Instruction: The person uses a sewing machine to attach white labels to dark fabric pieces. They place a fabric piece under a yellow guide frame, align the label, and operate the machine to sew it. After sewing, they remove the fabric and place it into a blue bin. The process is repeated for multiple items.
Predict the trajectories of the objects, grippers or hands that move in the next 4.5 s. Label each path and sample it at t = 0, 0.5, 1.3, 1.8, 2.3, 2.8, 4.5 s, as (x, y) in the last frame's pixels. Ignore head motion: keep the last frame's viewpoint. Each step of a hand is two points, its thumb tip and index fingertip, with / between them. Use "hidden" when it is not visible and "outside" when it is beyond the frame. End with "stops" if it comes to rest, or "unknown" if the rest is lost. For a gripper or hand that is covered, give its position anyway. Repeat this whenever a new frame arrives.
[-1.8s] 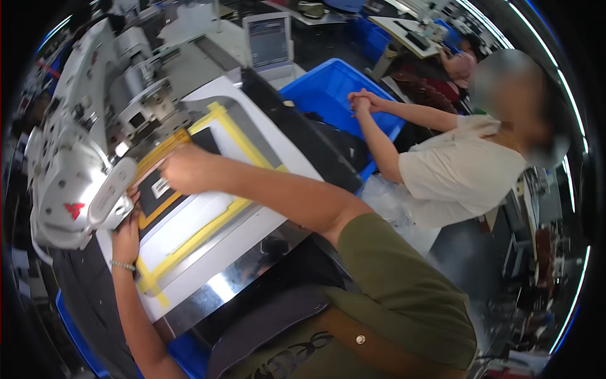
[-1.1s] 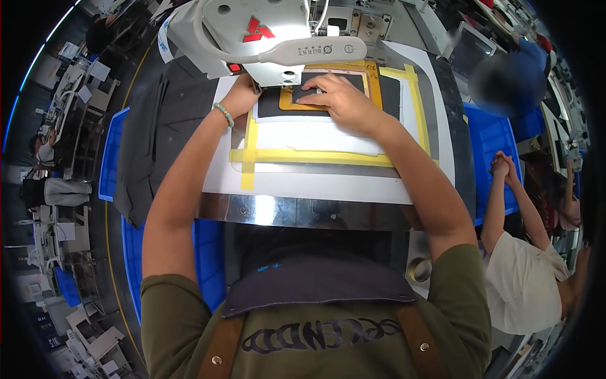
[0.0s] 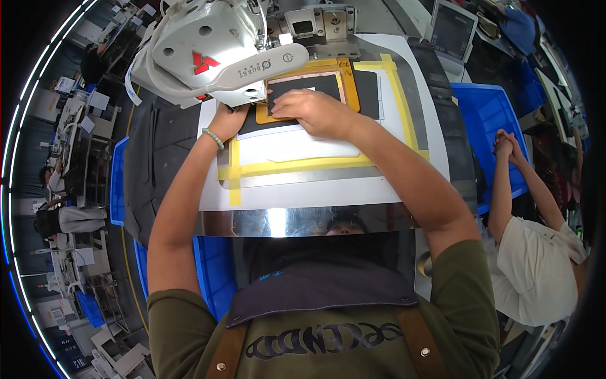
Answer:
dark fabric piece with white label: (303, 100) (303, 100) (304, 101) (303, 101) (304, 96) (303, 102) (309, 124)
yellow guide frame: (307, 92) (307, 92) (307, 92) (307, 92) (307, 92) (307, 92) (308, 117)
left hand: (247, 101)/(251, 92) (245, 103)/(248, 93) (248, 101)/(253, 92) (253, 102)/(256, 93) (251, 102)/(253, 95) (245, 106)/(245, 92) (322, 147)/(329, 122)
right hand: (298, 114)/(274, 113) (297, 112)/(277, 113) (300, 111)/(279, 112) (302, 111)/(279, 112) (300, 105)/(280, 106) (296, 95)/(276, 91) (339, 130)/(338, 113)

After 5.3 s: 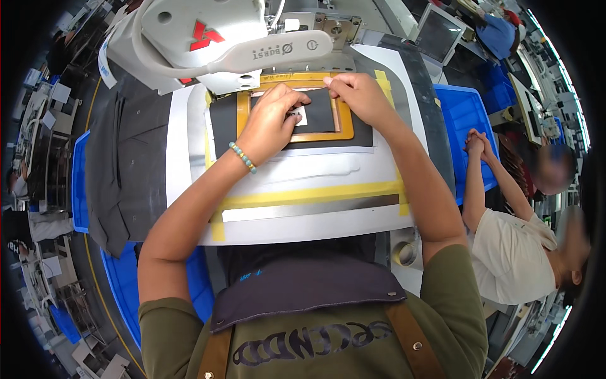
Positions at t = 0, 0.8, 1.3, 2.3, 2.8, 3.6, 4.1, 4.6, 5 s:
dark fabric piece with white label: (295, 116) (291, 119) (292, 118) (290, 119) (291, 117) (286, 118) (257, 118) (245, 121) (247, 118)
yellow guide frame: (294, 109) (295, 110) (295, 110) (295, 110) (295, 110) (282, 111) (259, 113) (244, 113) (242, 114)
left hand: (297, 119)/(305, 103) (270, 130)/(262, 112) (284, 132)/(277, 116) (320, 127)/(321, 105) (286, 136)/(281, 110) (287, 138)/(283, 113) (292, 138)/(289, 112) (279, 137)/(275, 111) (246, 130)/(251, 112)
right hand: (326, 84)/(330, 91) (325, 94)/(332, 94) (325, 92)/(330, 92) (338, 106)/(329, 95) (339, 108)/(330, 95) (328, 114)/(319, 97) (303, 115)/(300, 104) (285, 117)/(281, 104) (312, 145)/(297, 137)

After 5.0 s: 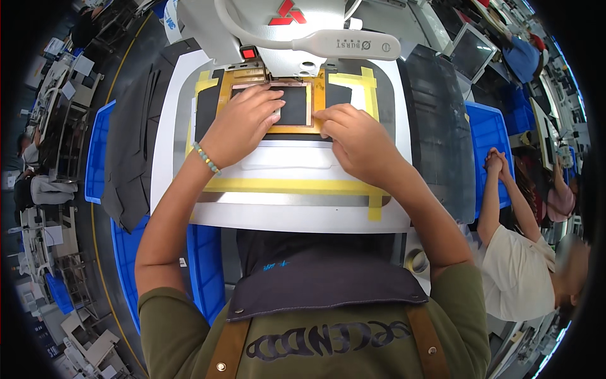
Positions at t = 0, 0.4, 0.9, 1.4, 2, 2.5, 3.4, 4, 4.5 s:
dark fabric piece with white label: (276, 106) (275, 105) (272, 107) (269, 112) (264, 115) (266, 115) (253, 119) (267, 111) (263, 113)
yellow guide frame: (272, 102) (271, 100) (270, 99) (263, 102) (261, 102) (260, 102) (247, 109) (266, 106) (263, 108)
left hand: (273, 119)/(280, 101) (283, 114)/(290, 98) (262, 103)/(267, 92) (263, 105)/(270, 93) (261, 106)/(270, 94) (259, 107)/(269, 94) (251, 107)/(257, 93) (281, 119)/(294, 102) (281, 118)/(295, 99)
right hand: (338, 141)/(325, 131) (328, 141)/(317, 133) (315, 101)/(317, 90) (290, 93)/(291, 91) (285, 97)/(282, 85) (280, 90)/(279, 83) (272, 96)/(274, 87) (352, 141)/(350, 136) (329, 134)/(321, 125)

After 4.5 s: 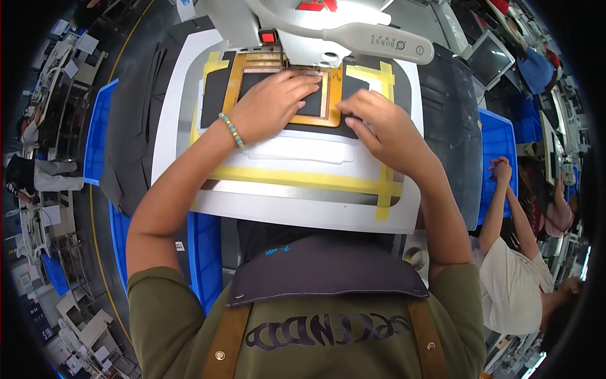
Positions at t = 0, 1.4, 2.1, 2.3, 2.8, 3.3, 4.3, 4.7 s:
dark fabric piece with white label: (282, 97) (287, 91) (287, 85) (291, 81) (286, 76) (286, 73) (377, 125) (323, 139)
yellow guide frame: (283, 91) (285, 89) (289, 84) (296, 76) (372, 81) stops
left hand: (299, 103)/(316, 84) (301, 111)/(312, 99) (294, 102)/(310, 93) (291, 87)/(310, 85) (245, 80)/(257, 75) (241, 111)/(251, 106) (358, 112)/(384, 124) (279, 125)/(313, 116)
right hand: (352, 125)/(343, 114) (341, 130)/(326, 118) (346, 122)/(335, 107) (362, 114)/(352, 99) (351, 63)/(357, 61) (341, 96)/(338, 90) (401, 174)/(391, 156) (423, 122)/(409, 100)

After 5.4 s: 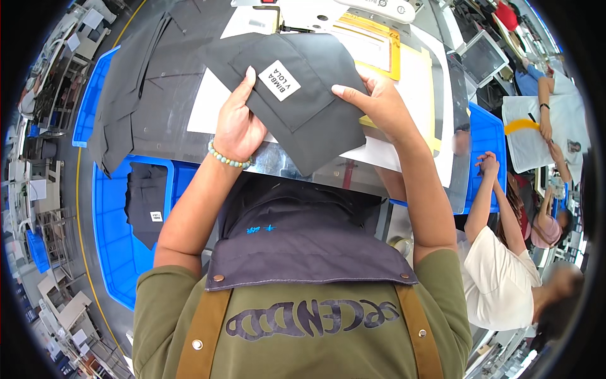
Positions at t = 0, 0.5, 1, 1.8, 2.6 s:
dark fabric piece with white label: (287, 90) (287, 91) (287, 94) (282, 95) (321, 136)
left hand: (243, 71)/(274, 64) (220, 65)/(246, 52) (216, 81)/(233, 64) (200, 86)/(220, 65) (198, 129)/(199, 100)
right hand: (333, 92)/(334, 76) (336, 98)/(334, 87) (348, 89)/(342, 87) (347, 84)/(348, 66) (417, 117)/(411, 94)

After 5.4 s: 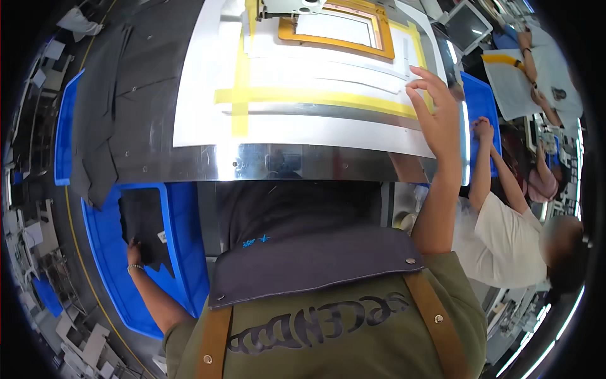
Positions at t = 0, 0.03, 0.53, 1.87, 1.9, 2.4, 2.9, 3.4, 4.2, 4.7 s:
dark fabric piece with white label: (147, 227) (148, 226) hidden hidden hidden (126, 208) stops
small white scrap: hidden hidden hidden (298, 66) (299, 66) (394, 24) (308, 31) (299, 32) (373, 49) hidden
left hand: (138, 239)/(134, 231) (141, 239)/(136, 232) (129, 211)/(122, 207) (297, 76)/(293, 58) (298, 72)/(295, 61) (254, 71)/(253, 63) (284, 73)/(277, 43) (288, 72)/(280, 43) (290, 69)/(281, 43) (251, 57)/(240, 31)
right hand: (413, 95)/(413, 91) (412, 92)/(412, 88) (330, 79)/(339, 68) (315, 70)/(320, 69) (317, 68)/(321, 69) (401, 34)/(394, 31) (316, 39)/(313, 35) (309, 42)/(315, 37) (376, 50)/(378, 45) (390, 40)/(389, 43)

